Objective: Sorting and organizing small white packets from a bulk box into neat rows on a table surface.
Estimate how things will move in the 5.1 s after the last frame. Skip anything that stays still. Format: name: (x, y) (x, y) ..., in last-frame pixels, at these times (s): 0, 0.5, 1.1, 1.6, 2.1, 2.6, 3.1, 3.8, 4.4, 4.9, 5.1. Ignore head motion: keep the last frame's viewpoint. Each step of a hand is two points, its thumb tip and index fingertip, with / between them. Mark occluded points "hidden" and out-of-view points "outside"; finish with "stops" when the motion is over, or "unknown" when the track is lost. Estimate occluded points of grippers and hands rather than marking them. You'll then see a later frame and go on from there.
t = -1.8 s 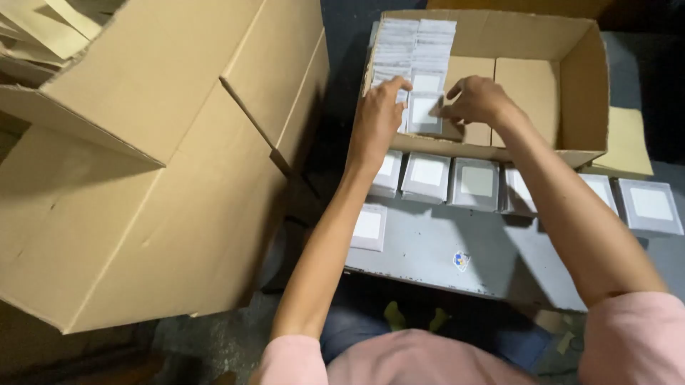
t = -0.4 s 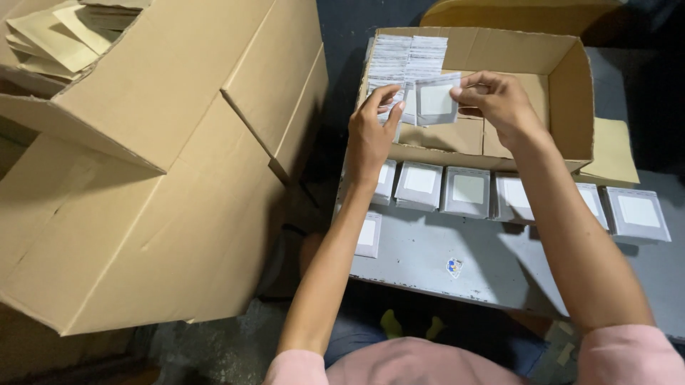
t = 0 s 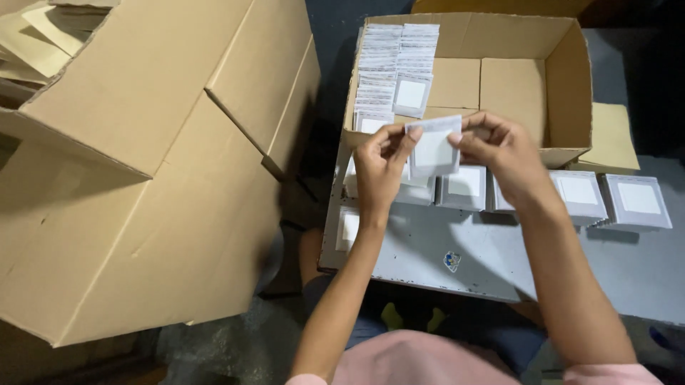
small white square packet: (433, 148) (431, 217) (424, 229) (437, 219) (418, 226) (426, 229) (427, 233) (426, 244) (425, 243) (434, 253) (433, 252)
left hand: (422, 129)/(419, 133) (418, 193)/(419, 200) (401, 207)/(411, 212) (433, 256)/(424, 240) (407, 232)/(403, 232) (404, 230)/(411, 237) (401, 226)/(413, 239) (410, 225)/(415, 238) (410, 232)/(400, 216) (432, 244)/(423, 228) (425, 230)/(424, 235)
right hand: (452, 140)/(453, 127) (445, 187)/(436, 193) (449, 207)/(442, 208) (454, 210)/(454, 213) (423, 241)/(421, 230) (441, 232)/(437, 234) (448, 224)/(440, 232) (441, 221)/(432, 234) (426, 253)/(431, 247) (433, 237)/(444, 217) (436, 234)/(442, 214)

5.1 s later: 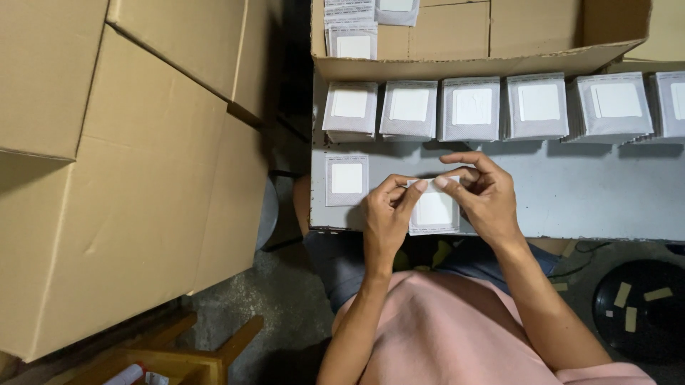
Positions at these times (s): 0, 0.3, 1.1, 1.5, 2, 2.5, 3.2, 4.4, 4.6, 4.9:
small white square packet: (435, 206) (431, 201) (425, 191) (423, 182) (424, 180) (434, 180) (423, 179) (415, 181) (409, 180) (397, 181)
left hand: (424, 183)/(422, 187) (403, 177)/(415, 189) (405, 184)/(393, 160) (420, 195)/(388, 153) (422, 204)/(379, 152) (412, 196)/(378, 153) (411, 191)/(387, 165) (362, 187)/(351, 180) (355, 185)/(347, 177) (356, 187)/(349, 177)
right hand: (437, 184)/(443, 158) (458, 166)/(448, 150) (446, 171)/(449, 148) (439, 179)/(452, 143) (445, 181)/(451, 154) (437, 188)/(461, 161) (427, 199)/(445, 151) (430, 191)/(432, 171) (419, 190)/(424, 165) (409, 190)/(424, 160)

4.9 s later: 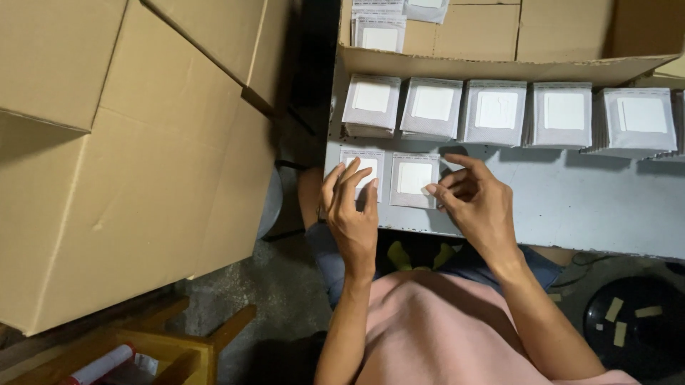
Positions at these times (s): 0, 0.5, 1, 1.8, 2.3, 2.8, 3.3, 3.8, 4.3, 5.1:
small white square packet: (414, 180) (408, 177) (413, 176) (431, 199) stops
small white square packet: (426, 5) (426, 5) (426, 5) (426, 5) (426, 5) (426, 5) outside outside outside (474, 129)
left hand: (375, 182)/(370, 171) (383, 183)/(373, 169) (385, 181)/(375, 168) (385, 178)/(377, 164) (398, 148)/(394, 135) (427, 8)/outside outside outside outside (459, 122)/(448, 115)
right hand: (429, 189)/(447, 160) (414, 198)/(413, 173) (415, 199)/(416, 174) (449, 180)/(442, 174) (514, 131)/(499, 128) (493, 3)/outside outside outside outside (492, 94)/(493, 87)

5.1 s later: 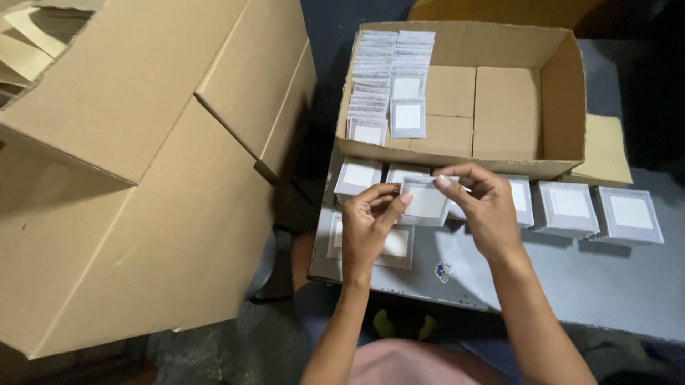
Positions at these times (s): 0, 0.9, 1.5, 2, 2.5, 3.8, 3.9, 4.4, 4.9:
small white square packet: (425, 201) (408, 229) (413, 232) (412, 227) (405, 223) (412, 240) (409, 241) (405, 247) (409, 258)
left hand: (413, 195)/(408, 190) (400, 206)/(404, 208) (407, 216)/(411, 215) (390, 211)/(401, 217) (388, 211)/(395, 221) (396, 242)/(397, 248) (389, 241)/(395, 251) (387, 242)/(389, 243) (398, 249)/(390, 229)
right hand: (438, 179)/(439, 174) (420, 211)/(419, 207) (411, 218)/(412, 216) (425, 215)/(425, 206) (417, 221)/(418, 219) (433, 238)/(425, 245) (432, 240)/(426, 255) (412, 257)/(417, 242) (417, 255)/(420, 256)

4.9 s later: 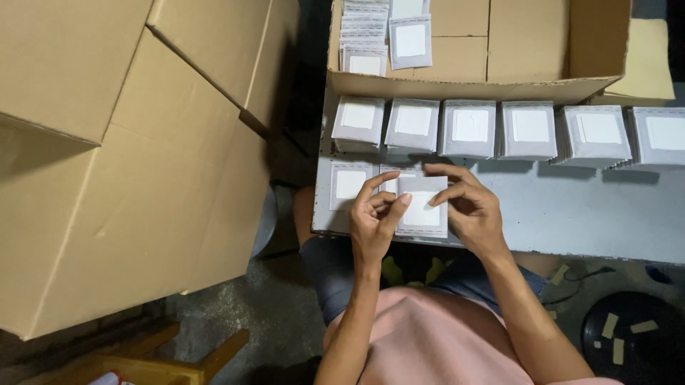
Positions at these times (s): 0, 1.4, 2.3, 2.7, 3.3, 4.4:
small white square packet: (422, 206) (413, 200) (433, 195) (433, 203) (415, 195) (414, 192)
left hand: (408, 196)/(397, 175) (404, 189)/(388, 171) (407, 195)/(380, 163) (430, 212)/(415, 186) (404, 195)/(398, 195) (409, 201)/(396, 197)
right hand: (428, 201)/(433, 202) (425, 203)/(438, 165) (431, 202)/(445, 152) (430, 207)/(440, 162) (419, 203)/(422, 187) (415, 208)/(422, 185)

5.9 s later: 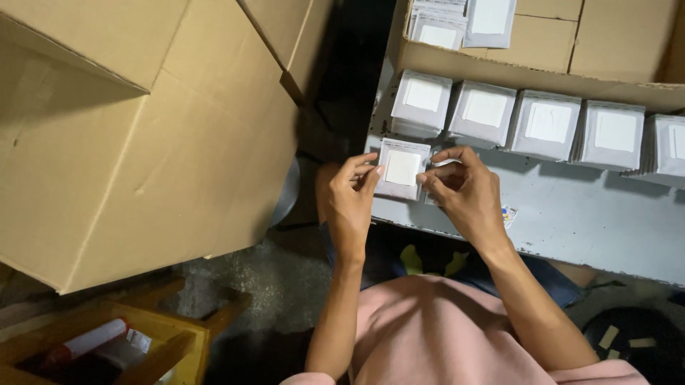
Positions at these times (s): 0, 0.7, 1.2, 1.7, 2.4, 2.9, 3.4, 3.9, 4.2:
left hand: (383, 168)/(378, 157) (377, 170)/(373, 158) (379, 168)/(374, 156) (397, 167)/(382, 151) (437, 195)/(423, 166) (437, 193)/(424, 167) (453, 178)/(435, 148) (517, 40)/(517, 10) outside
right hand: (420, 177)/(433, 163) (420, 177)/(430, 166) (413, 200)/(426, 174) (449, 196)/(457, 172) (457, 204)/(468, 176) (460, 204)/(470, 177) (507, 181)/(516, 166) (572, 19)/(576, 10) (519, 19)/(535, 26)

